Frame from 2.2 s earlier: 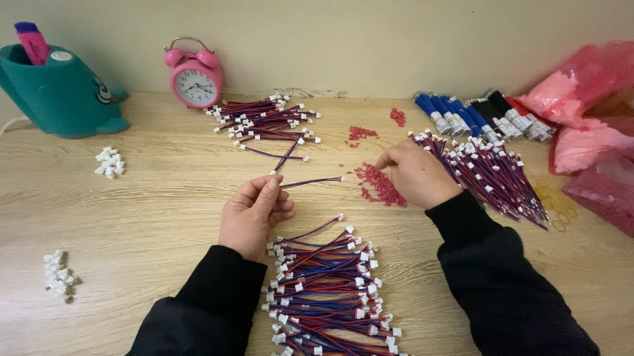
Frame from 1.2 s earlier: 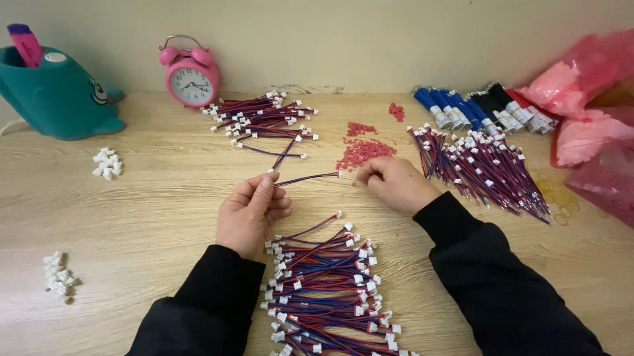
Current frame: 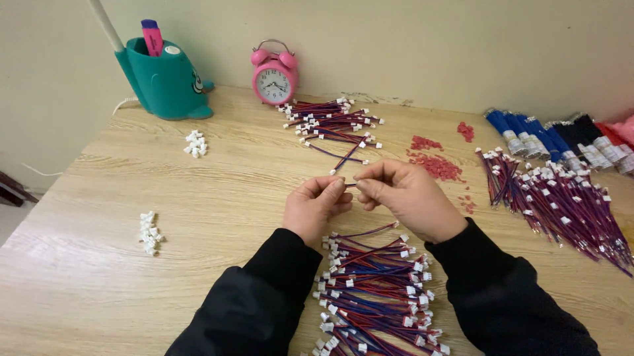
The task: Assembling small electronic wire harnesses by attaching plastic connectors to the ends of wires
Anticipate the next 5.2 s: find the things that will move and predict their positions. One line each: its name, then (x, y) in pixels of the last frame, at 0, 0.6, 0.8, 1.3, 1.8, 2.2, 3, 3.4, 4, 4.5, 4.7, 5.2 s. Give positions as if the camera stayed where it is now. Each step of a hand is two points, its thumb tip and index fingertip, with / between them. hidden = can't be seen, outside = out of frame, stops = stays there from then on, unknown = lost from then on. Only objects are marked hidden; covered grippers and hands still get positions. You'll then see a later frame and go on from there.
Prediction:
red and blue wire with white connectors: (351, 185) (351, 186) (350, 187) (352, 187) (352, 189) (353, 191) (359, 236) hidden hidden hidden hidden hidden
red and blue wire with white connectors: (335, 155) (335, 155) (335, 155) (335, 155) (335, 155) (335, 155) (342, 166) (373, 194) (369, 177) stops
left hand: (339, 182)/(339, 181) (337, 182)/(342, 180) (338, 183)/(342, 181) (341, 185)/(335, 177) (339, 185)/(333, 174) (342, 188)/(337, 176) (316, 175)/(306, 167) (341, 185)/(344, 185) (329, 179)/(335, 180) stops
right hand: (360, 185)/(357, 178) (354, 188)/(351, 181) (352, 187)/(350, 184) (351, 189)/(353, 182) (353, 191)/(347, 187) (353, 195)/(347, 188) (363, 171)/(367, 170) (409, 193)/(406, 194) (427, 187)/(413, 185) (412, 189)/(421, 194) (410, 189)/(417, 192) (417, 194)/(422, 194)

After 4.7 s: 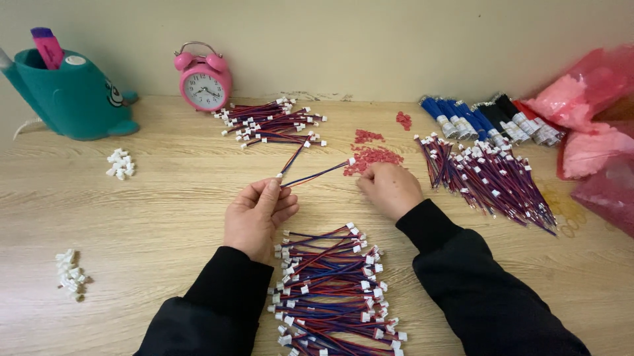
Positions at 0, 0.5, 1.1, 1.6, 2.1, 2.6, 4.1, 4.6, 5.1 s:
red and blue wire with white connectors: (316, 174) (317, 175) (316, 175) (295, 184) (303, 185) (297, 192) (320, 235) hidden hidden
red and blue wire with white connectors: (294, 158) (294, 158) (294, 158) (294, 158) (294, 158) (294, 158) (296, 168) (310, 177) (312, 176)
left hand: (275, 183)/(279, 182) (276, 183)/(281, 182) (278, 182)/(282, 185) (278, 182)/(275, 179) (282, 186)/(277, 178) (280, 187)/(274, 179) (268, 184)/(258, 173) (279, 189)/(283, 183) (279, 187)/(284, 182)
right hand: (356, 183)/(364, 185) (363, 186)/(368, 185) (346, 171)/(345, 155) (295, 188)/(290, 180) (283, 194)/(285, 185) (284, 197)/(279, 196) (295, 170)/(300, 164) (371, 155)/(364, 152) (379, 172)/(371, 166)

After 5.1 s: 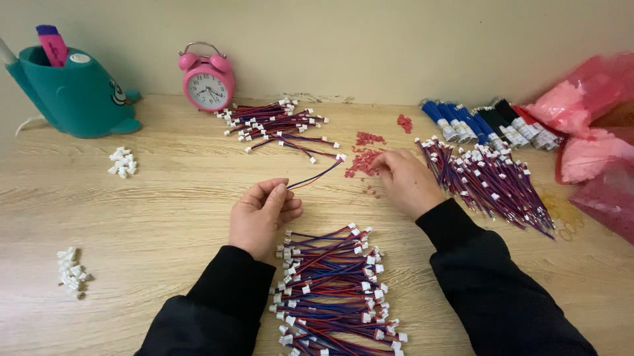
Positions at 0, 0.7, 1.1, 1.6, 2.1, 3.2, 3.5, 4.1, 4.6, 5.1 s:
red and blue wire with white connectors: (315, 177) (316, 178) (312, 180) (301, 189) (301, 188) (302, 189) (303, 190) (310, 198) (321, 234) hidden
red and blue wire with white connectors: (298, 148) (298, 148) (298, 148) (298, 148) (298, 148) (298, 148) (298, 148) (298, 148) (293, 147) (296, 175)
left hand: (282, 187)/(287, 183) (283, 188)/(287, 182) (285, 187)/(289, 181) (287, 189)/(291, 183) (290, 190)/(285, 181) (289, 191)/(282, 180) (288, 192)/(280, 179) (283, 188)/(274, 172) (281, 185)/(274, 172) (263, 178)/(263, 174)
right hand: (381, 173)/(373, 168) (361, 190)/(365, 188) (334, 182)/(327, 167) (299, 189)/(295, 184) (295, 193)/(282, 178) (294, 193)/(293, 191) (301, 192)/(292, 188) (307, 203)/(300, 200) (299, 167)/(314, 160) (327, 186)/(330, 180)

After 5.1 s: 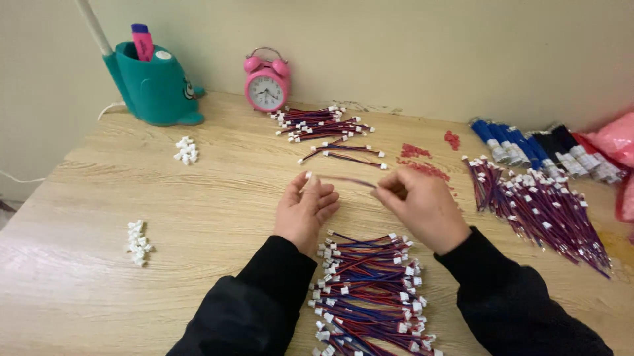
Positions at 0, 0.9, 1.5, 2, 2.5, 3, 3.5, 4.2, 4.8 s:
red and blue wire with white connectors: (347, 179) (359, 183) (356, 194) (347, 190) (348, 194) (350, 195) (350, 197) (358, 241) hidden
red and blue wire with white connectors: (354, 160) (354, 160) (354, 160) (354, 160) (354, 160) (354, 160) (354, 160) (356, 159) (352, 192)
left hand: (313, 179)/(311, 175) (330, 190)/(337, 182) (335, 192)/(337, 186) (335, 193)/(336, 182) (338, 194)/(334, 183) (338, 196)/(334, 183) (338, 196)/(334, 182) (331, 190)/(330, 175) (321, 183)/(326, 182)
right hand: (377, 193)/(379, 188) (422, 210)/(424, 209) (380, 189)/(375, 186) (356, 193)/(352, 181) (350, 195)/(343, 191) (345, 197)/(348, 195) (352, 201)/(348, 195) (373, 171)/(370, 162) (373, 194)/(385, 189)

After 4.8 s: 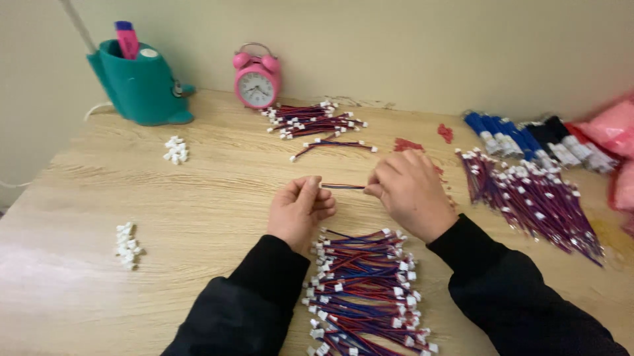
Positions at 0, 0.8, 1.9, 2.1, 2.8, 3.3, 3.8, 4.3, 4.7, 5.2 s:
red and blue wire with white connectors: (344, 187) (352, 158) (346, 187) (344, 189) (340, 187) (341, 189) (343, 190) (348, 200) (355, 234) hidden
pair of red and blue wires with white connectors: (346, 143) (346, 143) (346, 143) (346, 143) (346, 143) (346, 143) (346, 143) (346, 143) (336, 141) (345, 176)
left hand: (314, 179)/(318, 178) (332, 190)/(327, 181) (334, 191)/(335, 183) (334, 191)/(336, 184) (332, 189)/(328, 182) (332, 190)/(328, 181) (331, 191)/(327, 179) (325, 184)/(324, 170) (322, 185)/(317, 170) (310, 178)/(305, 173)
right hand: (365, 188)/(377, 183) (417, 197)/(420, 193) (358, 195)/(352, 195) (346, 190)/(342, 183) (336, 190)/(330, 178) (338, 191)/(340, 190) (345, 192)/(340, 185) (350, 202)/(344, 198) (351, 145)/(350, 137) (357, 168)/(358, 167)

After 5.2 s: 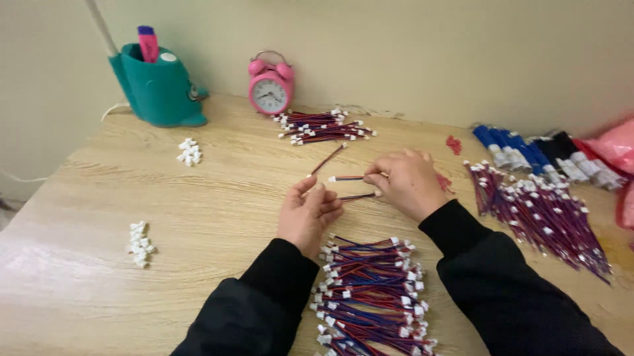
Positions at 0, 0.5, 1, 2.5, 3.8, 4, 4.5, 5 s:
pair of red and blue wires with white connectors: (355, 186) (365, 199) (371, 191) (373, 193) (374, 193) (367, 194) (355, 201) (357, 202)
left hand: (320, 186)/(315, 181) (339, 192)/(343, 192) (340, 199)/(340, 192) (341, 200)/(344, 192) (342, 200)/(344, 192) (345, 200)/(347, 193) stops
right hand: (367, 179)/(368, 177) (382, 200)/(387, 198) (430, 204)/(426, 198) (427, 221)/(434, 223) (418, 195)/(415, 188) (390, 207)/(392, 188) (357, 202)/(354, 196) (353, 205)/(356, 199)

